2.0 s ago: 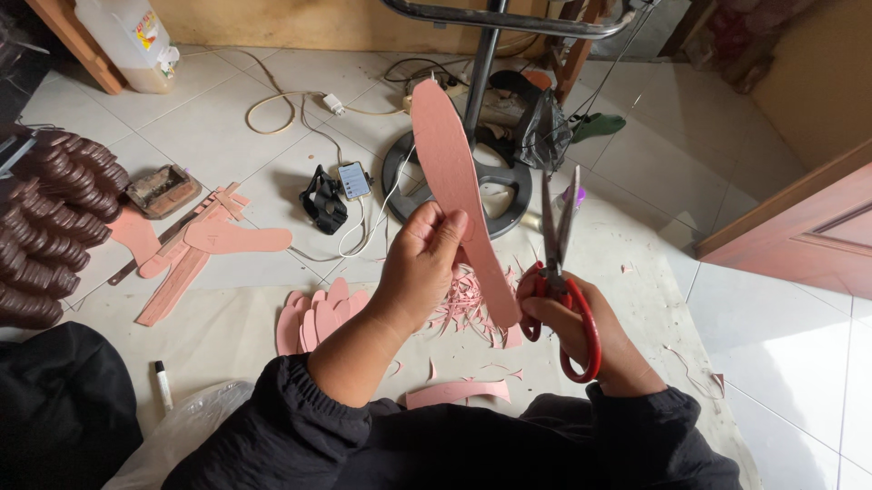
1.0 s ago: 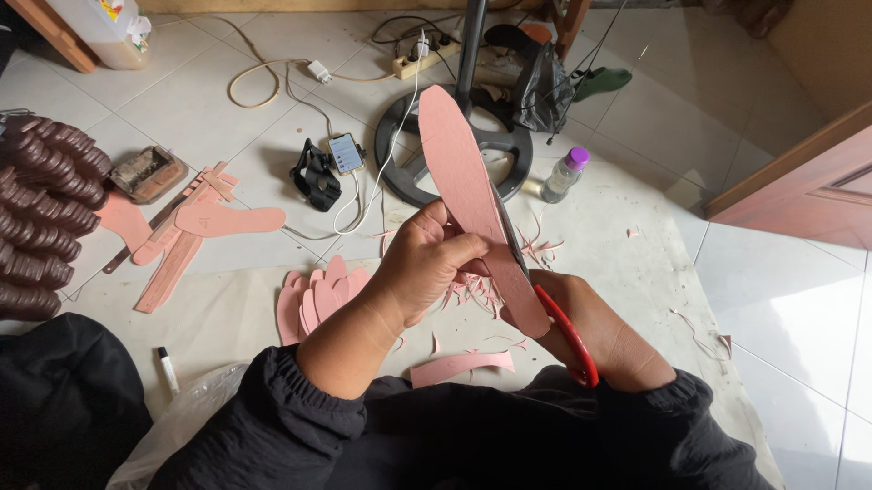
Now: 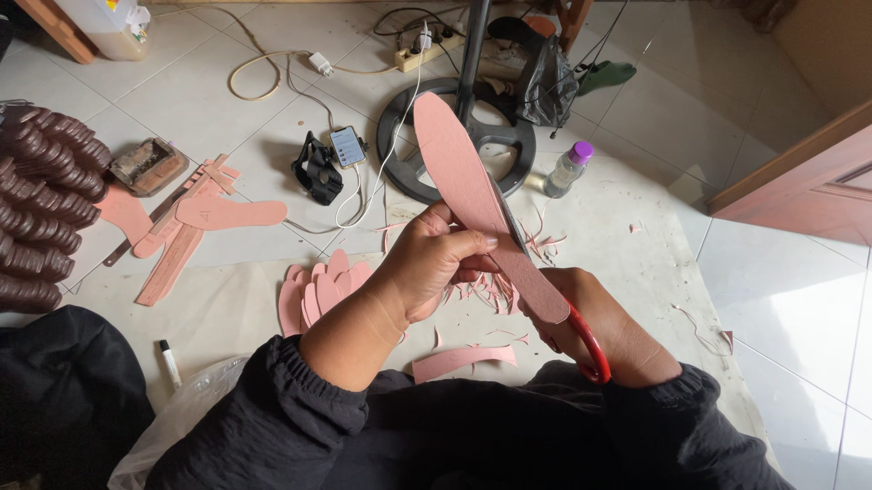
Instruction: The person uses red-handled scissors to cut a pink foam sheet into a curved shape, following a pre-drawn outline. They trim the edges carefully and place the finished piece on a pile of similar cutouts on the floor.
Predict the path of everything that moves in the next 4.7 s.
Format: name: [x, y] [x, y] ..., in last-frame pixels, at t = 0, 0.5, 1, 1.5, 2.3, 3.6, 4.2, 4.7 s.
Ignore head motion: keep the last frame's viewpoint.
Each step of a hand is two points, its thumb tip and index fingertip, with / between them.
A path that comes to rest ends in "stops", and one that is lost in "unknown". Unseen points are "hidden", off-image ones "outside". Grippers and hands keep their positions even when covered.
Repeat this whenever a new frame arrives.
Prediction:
pink foam insole cutout: [481, 212] [479, 208] [489, 227] [491, 234] [497, 247] [501, 249] [517, 263] [517, 267]
left hand: [488, 237]/[493, 222] [486, 234]/[485, 224] [500, 251]/[510, 237] [493, 242]/[497, 234] [472, 232]/[474, 219] [478, 234]/[478, 228] [491, 244]/[496, 233] [493, 248]/[499, 235]

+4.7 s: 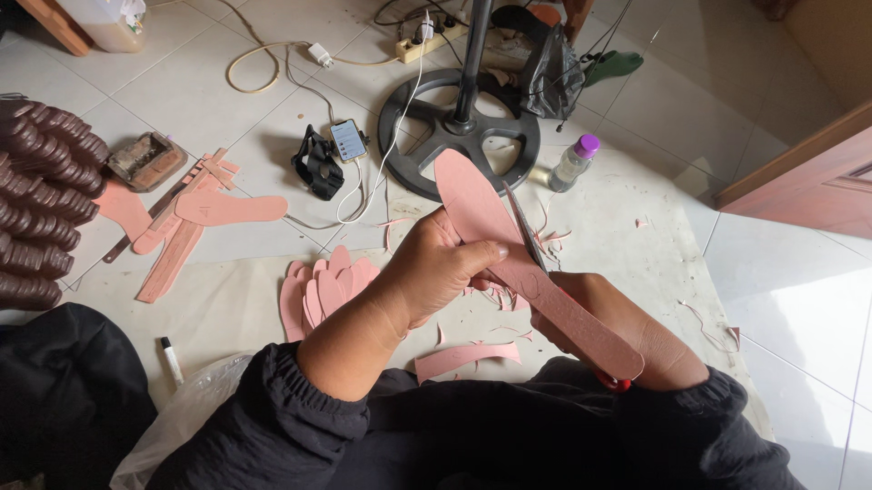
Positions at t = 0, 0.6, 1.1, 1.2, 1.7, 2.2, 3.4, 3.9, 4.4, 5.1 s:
red-handled scissors: [544, 271] [537, 271] [540, 271] [540, 270] [538, 268] [541, 261] [631, 261] [666, 281] [645, 275] [565, 230]
pink foam insole cutout: [523, 267] [513, 263] [526, 274] [526, 274] [530, 281] [537, 282] [315, 196] [363, 322] hidden hidden
pink foam strip with drawn outline: [466, 355] [466, 355] [466, 355] [466, 355] [466, 355] [466, 355] [466, 355] [466, 355] [471, 342] [565, 220]
left hand: [499, 247]/[505, 233] [490, 241]/[489, 229] [503, 251]/[513, 243] [503, 250]/[511, 244] [507, 255]/[515, 251] [509, 252]/[516, 248] [305, 136]/[299, 157] [388, 284]/[373, 273] [454, 355]/[459, 335] [484, 177]/[521, 142]
right hand: [536, 327]/[553, 331] [526, 318]/[544, 327] [530, 325]/[545, 326] [532, 318]/[546, 328] [531, 304]/[535, 318] [528, 291]/[537, 308] [585, 298]/[603, 303] [597, 300]/[617, 310] [590, 300]/[615, 313] [537, 255]/[539, 247]

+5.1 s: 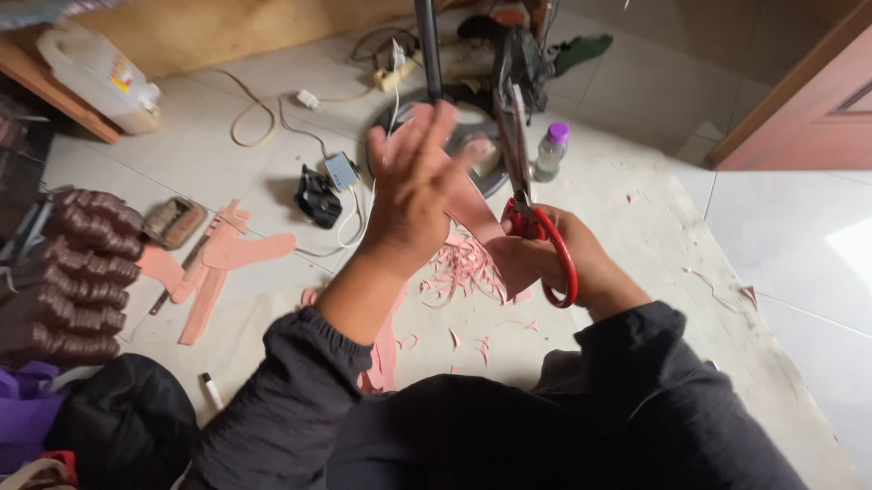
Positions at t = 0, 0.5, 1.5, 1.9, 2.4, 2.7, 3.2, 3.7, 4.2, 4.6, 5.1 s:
red-handled scissors: [527, 215] [547, 212] [538, 222] [504, 245] [511, 242] [516, 241] [520, 248] [523, 255] [523, 263] stops
pink foam strip with drawn outline: [466, 204] [450, 180] [346, 173] [340, 190] [335, 202] [337, 203] [338, 202] [341, 200] [351, 199] [362, 190] [359, 189]
left hand: [441, 180]/[463, 142] [464, 200]/[464, 183] [443, 214]/[438, 188] [446, 210]/[441, 194] [455, 212]/[456, 204] [458, 215]/[460, 203] [458, 219]/[460, 207] [459, 225]/[466, 209] [460, 232]/[459, 216] [468, 249]/[469, 223] [467, 242]/[465, 215]
right hand: [503, 242]/[507, 235] [513, 232]/[514, 229] [500, 237]/[493, 232] [480, 271]/[483, 267] [490, 273]/[487, 254] [504, 271]/[507, 272] [512, 278]/[522, 283] [517, 285]/[530, 289] [522, 295]/[533, 298] [513, 310]/[529, 312] [518, 315]/[526, 312]

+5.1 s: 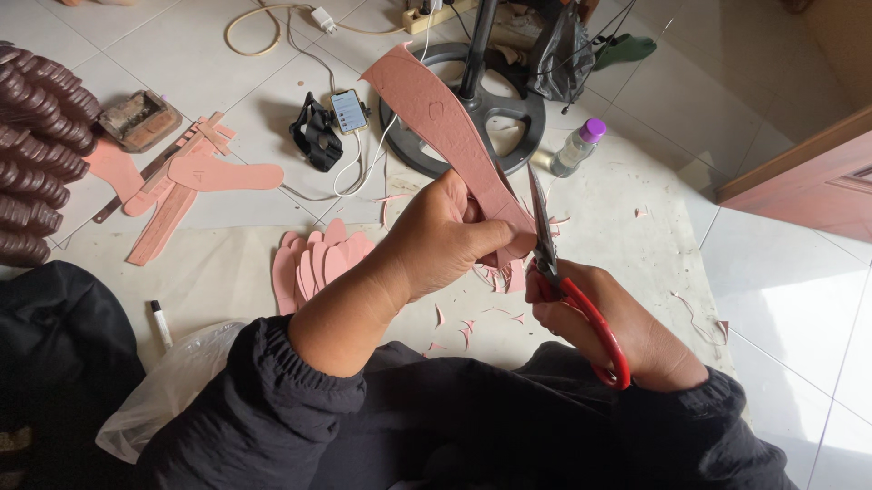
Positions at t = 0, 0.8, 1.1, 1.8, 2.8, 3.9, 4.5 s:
red-handled scissors: [548, 265] [550, 269] [545, 266] [552, 273] [547, 273] [582, 242] [547, 258]
pink foam strip with drawn outline: [456, 143] [453, 141] [451, 142] [462, 132] [475, 145] [485, 208] [503, 207]
left hand: [507, 228]/[507, 198] [504, 232]/[503, 208] [500, 231]/[503, 207] [515, 223]/[522, 210] [518, 230]/[532, 222] [465, 179]/[478, 178] [491, 213]/[493, 183]
right hand: [539, 315]/[545, 313] [543, 307]/[551, 311] [543, 301]/[548, 308] [541, 306]/[547, 308] [541, 302]/[542, 308] [548, 267]/[544, 269] [525, 315]/[517, 301]

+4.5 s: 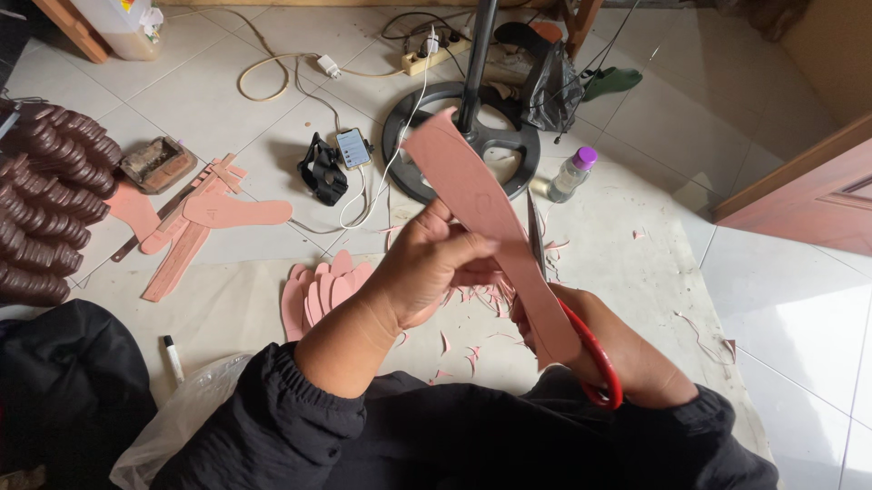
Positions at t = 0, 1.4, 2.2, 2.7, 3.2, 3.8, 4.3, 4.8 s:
pink foam strip with drawn outline: [501, 234] [477, 225] [473, 224] [474, 224] [487, 244] [487, 241] [505, 266] [504, 264]
left hand: [490, 241]/[491, 212] [488, 243]/[488, 221] [483, 246]/[484, 225] [485, 243]/[484, 223] [501, 260]/[502, 241] [499, 255]/[503, 237] [490, 254]/[502, 244] [494, 252]/[505, 245]
right hand: [528, 338]/[520, 324] [528, 345]/[523, 334] [536, 341]/[530, 337] [527, 333]/[529, 338] [519, 334]/[527, 324] [524, 330]/[534, 324] [524, 328]/[527, 325] [531, 332]/[538, 331]

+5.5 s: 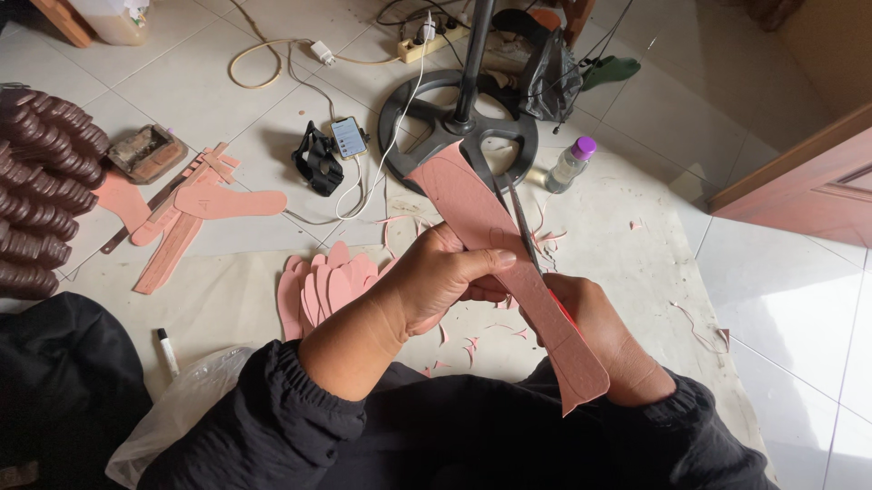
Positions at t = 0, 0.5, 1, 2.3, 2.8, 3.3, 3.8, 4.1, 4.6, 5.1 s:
red-handled scissors: [540, 272] [554, 263] [551, 267] [536, 282] [538, 278] [537, 278] [544, 279] [542, 278] [550, 275] [553, 274]
pink foam strip with drawn outline: [514, 271] [519, 280] [502, 297] [510, 309] [516, 314] [508, 318] [514, 330] [511, 330] [514, 345] [514, 344]
left hand: [508, 254]/[520, 245] [520, 269]/[524, 251] [502, 237]/[514, 227] [493, 231]/[494, 226] [493, 233]/[497, 227] [493, 234]/[499, 228] [503, 247]/[512, 237] [499, 244]/[510, 235] [519, 261]/[534, 245] [518, 258]/[535, 249]
right hand: [523, 313]/[531, 318] [545, 280]/[540, 290] [517, 290]/[517, 294] [526, 310]/[527, 317] [536, 304]/[539, 323] [527, 301]/[532, 316] [537, 306]/[540, 316] [538, 305]/[544, 320] [540, 300]/[536, 305] [542, 298]/[547, 311]

